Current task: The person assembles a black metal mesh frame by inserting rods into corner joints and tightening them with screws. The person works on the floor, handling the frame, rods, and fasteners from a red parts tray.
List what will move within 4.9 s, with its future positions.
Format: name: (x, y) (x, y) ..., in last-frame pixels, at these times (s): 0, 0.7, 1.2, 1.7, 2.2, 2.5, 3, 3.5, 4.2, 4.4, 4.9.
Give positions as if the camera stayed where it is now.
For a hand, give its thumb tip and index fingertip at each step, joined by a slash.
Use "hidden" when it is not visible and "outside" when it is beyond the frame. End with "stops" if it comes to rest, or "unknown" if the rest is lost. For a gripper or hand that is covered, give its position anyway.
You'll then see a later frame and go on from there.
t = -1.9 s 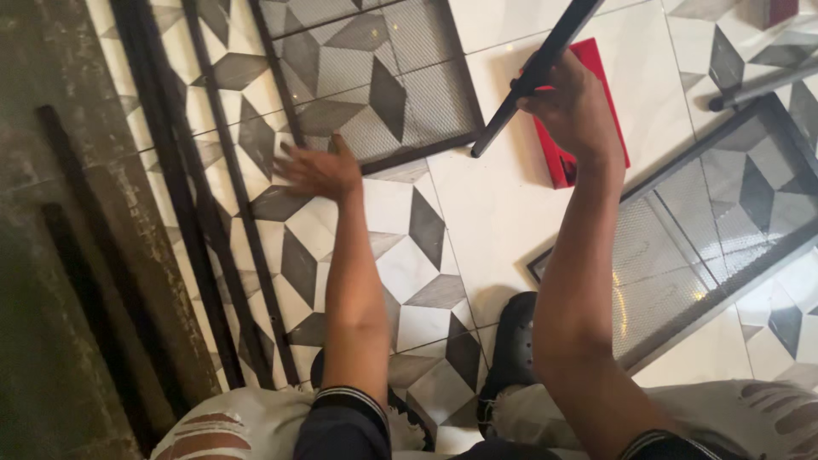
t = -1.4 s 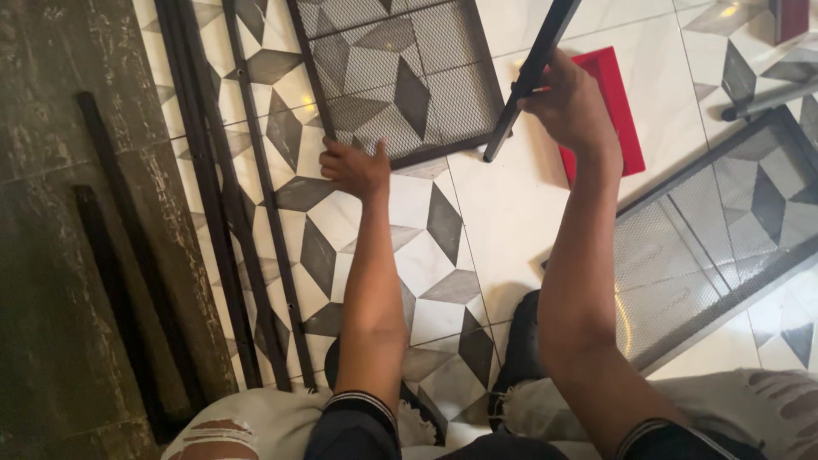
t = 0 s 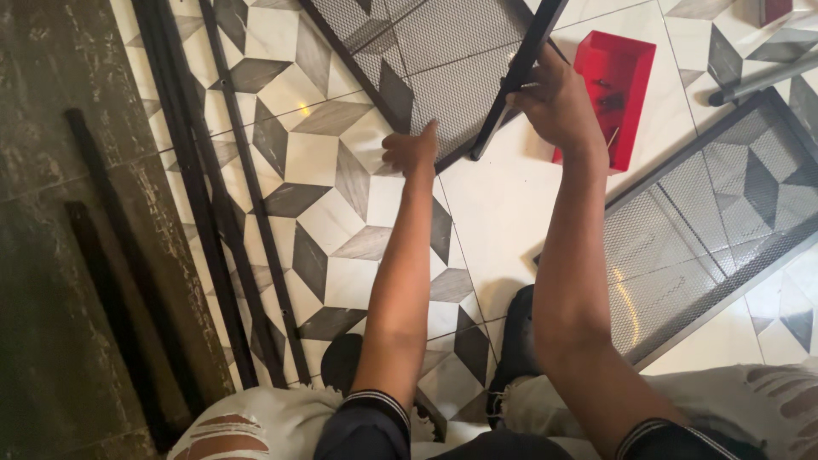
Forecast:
black metal mesh shelf frame: (428, 57) (427, 59) (426, 55) (408, 67) (377, 84) (379, 83) (389, 84) (411, 78) (415, 78) (417, 82) (421, 85)
black metal rod: (519, 72) (520, 73) (517, 75) (526, 74) (537, 77) (548, 76) (549, 75) (493, 97) (483, 117) (478, 121) (448, 131)
left hand: (435, 122)/(392, 147) (450, 154)/(435, 122) (453, 157)/(434, 107) (423, 160)/(402, 137) (371, 160)/(325, 164) (365, 150)/(314, 157) (355, 141)/(310, 160) (395, 148)/(350, 153) (396, 149)/(352, 148) stops
right hand: (512, 99)/(521, 42) (514, 95)/(524, 43) (513, 97)/(521, 41) (520, 95)/(530, 50) (535, 94)/(547, 52) (548, 85)/(563, 45) (552, 80)/(564, 46) (496, 115)/(494, 71) (488, 136)/(478, 120) (485, 135)/(473, 124) (476, 124)/(480, 116)

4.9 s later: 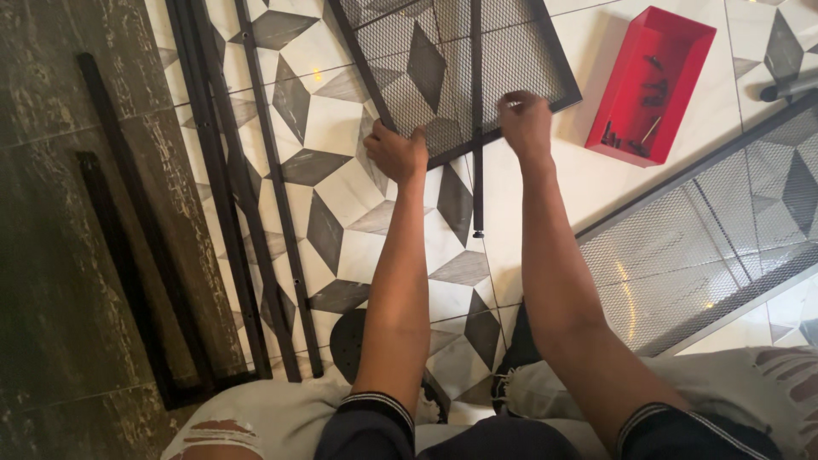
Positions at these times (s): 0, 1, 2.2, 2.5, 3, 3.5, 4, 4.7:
black metal mesh shelf frame: (450, 64) (452, 67) (458, 55) (456, 54) (458, 38) (464, 7) outside outside
black metal rod: (477, 109) (477, 109) (472, 105) (471, 103) (496, 86) (515, 65) (523, 51) (529, 35)
left hand: (421, 129)/(377, 122) (399, 127)/(370, 133) (411, 119)/(399, 112) (416, 121)/(403, 110) (427, 117)/(401, 78) (416, 72)/(410, 56) (428, 37)/(423, 19) (463, 5)/outside
right hand: (504, 107)/(508, 99) (549, 110)/(579, 99) (465, 115)/(480, 134) (466, 116)/(481, 137) (494, 88)/(488, 105) (523, 62)/(515, 55) (543, 24)/outside (530, 39)/(543, 7)

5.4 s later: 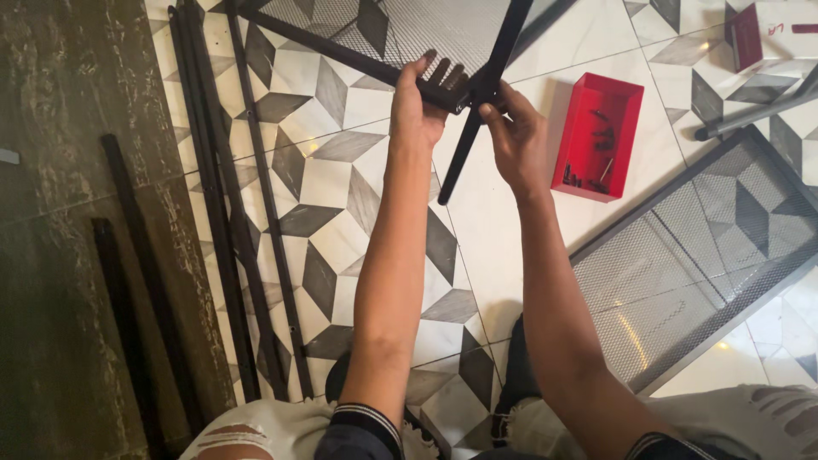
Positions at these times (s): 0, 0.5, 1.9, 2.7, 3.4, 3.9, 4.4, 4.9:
black metal mesh shelf frame: (415, 28) (392, 28) (329, 38) (323, 41) (324, 48) (333, 49) (325, 52) (319, 54)
black metal rod: (486, 89) (502, 88) (466, 85) (460, 85) (452, 90) (451, 83) (459, 73) (453, 74)
small black screw: hidden (485, 103) hidden hidden hidden hidden hidden (453, 131)
left hand: (421, 61)/(434, 50) (413, 51)/(428, 40) (378, 72)/(379, 68) (379, 74)/(380, 67) (384, 87)/(389, 78) (395, 97)/(406, 88) (401, 107)/(396, 89) (397, 111)/(398, 91)
right hand: (484, 107)/(492, 79) (498, 105)/(509, 77) (461, 111)/(470, 82) (457, 113)/(466, 84) (453, 125)/(463, 100) (449, 133)/(457, 111) (450, 133)/(459, 111) (456, 137)/(457, 110)

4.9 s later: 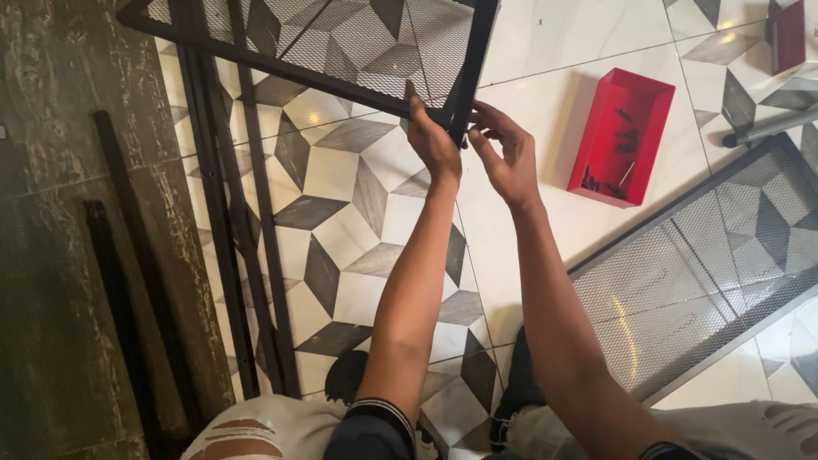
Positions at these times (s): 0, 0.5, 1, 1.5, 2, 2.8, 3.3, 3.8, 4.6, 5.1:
right hand: (472, 133)/(475, 105) (471, 133)/(472, 127) (472, 128)/(467, 137) (480, 126)/(470, 141) (476, 122)/(467, 149) (475, 128)/(469, 140) (479, 114)/(470, 147) (476, 125)/(469, 144) (475, 127)/(468, 137) (475, 120)/(468, 142)

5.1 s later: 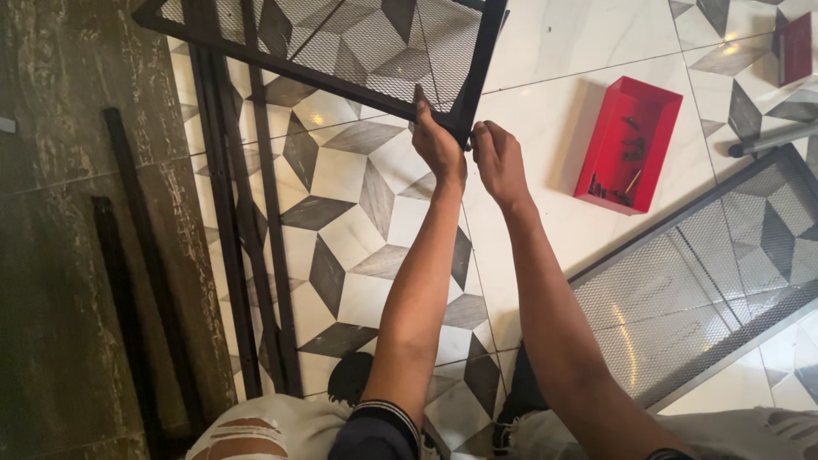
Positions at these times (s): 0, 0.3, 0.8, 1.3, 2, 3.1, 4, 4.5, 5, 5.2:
black metal rod: (481, 69) (480, 68) (474, 66) (475, 67) (471, 66) (464, 65) (463, 66) (456, 68) (447, 70) (456, 67)
left hand: (420, 103)/(419, 82) (419, 104)/(419, 83) (415, 103)/(417, 88) (416, 107)/(418, 87) (413, 107)/(421, 92) (410, 109)/(426, 96) (410, 110)/(430, 99) (408, 112)/(429, 107) (402, 114)/(419, 103) (405, 114)/(432, 111)
right hand: (479, 123)/(472, 145) (475, 134)/(471, 143) (473, 127)/(466, 139) (470, 139)/(472, 140) (475, 131)/(469, 143) (465, 138)/(465, 141) (467, 139)/(466, 147) (463, 140)/(462, 146) (461, 135)/(456, 149) (469, 133)/(465, 150)

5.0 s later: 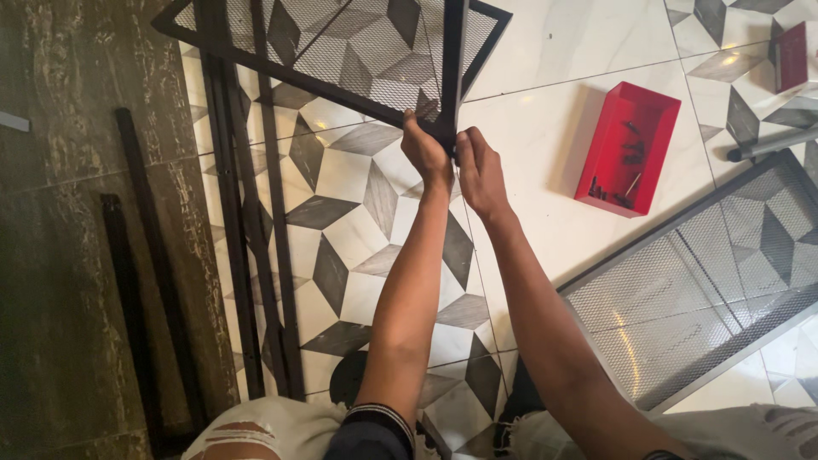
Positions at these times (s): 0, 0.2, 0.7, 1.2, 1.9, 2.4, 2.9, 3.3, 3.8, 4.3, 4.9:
black metal rod: (451, 72) (459, 69) (480, 70) (475, 73) (484, 76) (483, 75) (482, 69) (476, 69) stops
left hand: (406, 114)/(423, 104) (409, 115)/(436, 112) (418, 123)/(441, 123) (414, 120)/(435, 122) (419, 117)/(442, 130) (420, 116)/(442, 130) (419, 117)/(443, 124) (416, 115)/(439, 122) (417, 116)/(439, 127) (417, 115)/(440, 124) (417, 115)/(438, 118)
right hand: (463, 135)/(459, 148) (472, 132)/(467, 150) (483, 118)/(464, 134) (481, 142)/(468, 136) (465, 153)/(466, 147) (469, 145)/(463, 162) (467, 149)/(461, 165) (466, 145)/(462, 156) (468, 144)/(459, 164) (468, 143)/(463, 154) (462, 148)/(462, 152)

